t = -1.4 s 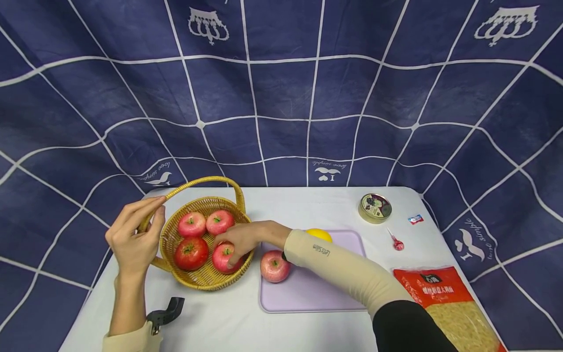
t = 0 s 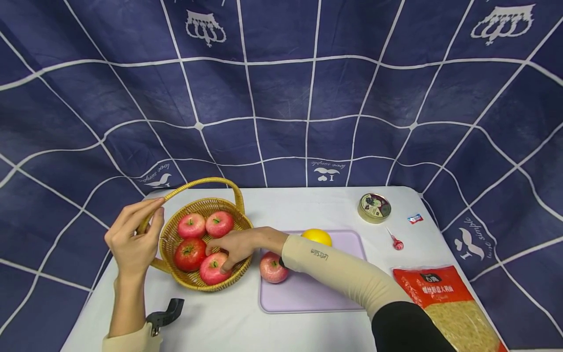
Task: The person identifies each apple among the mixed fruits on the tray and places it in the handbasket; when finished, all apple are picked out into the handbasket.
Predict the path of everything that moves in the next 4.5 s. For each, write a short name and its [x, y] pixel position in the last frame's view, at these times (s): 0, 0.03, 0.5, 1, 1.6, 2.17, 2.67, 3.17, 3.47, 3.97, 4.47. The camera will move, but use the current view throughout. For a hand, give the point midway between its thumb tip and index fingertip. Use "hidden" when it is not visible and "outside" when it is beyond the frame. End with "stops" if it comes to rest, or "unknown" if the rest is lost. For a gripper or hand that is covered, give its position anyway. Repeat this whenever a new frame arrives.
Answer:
pale pink apple: [274, 267] [274, 267] [274, 267] [274, 267] [274, 266] [273, 267] [272, 267] [272, 267] [272, 267] [272, 266] [264, 259]
right hand: [209, 269] [209, 269] [210, 266] [226, 256] [261, 266] [262, 275] [262, 275] [261, 275] [262, 275] [261, 275] [253, 269]

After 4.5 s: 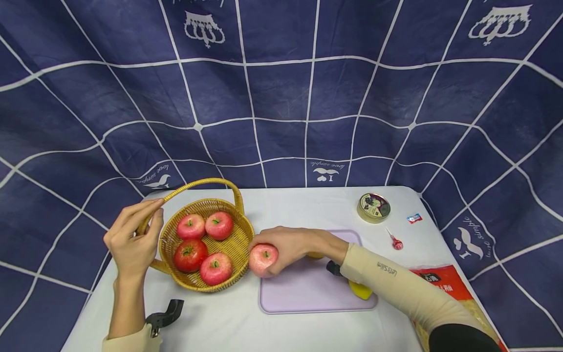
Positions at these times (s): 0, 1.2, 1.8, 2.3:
pale pink apple: [264, 259] [234, 245] stops
right hand: [252, 269] [225, 249] stops

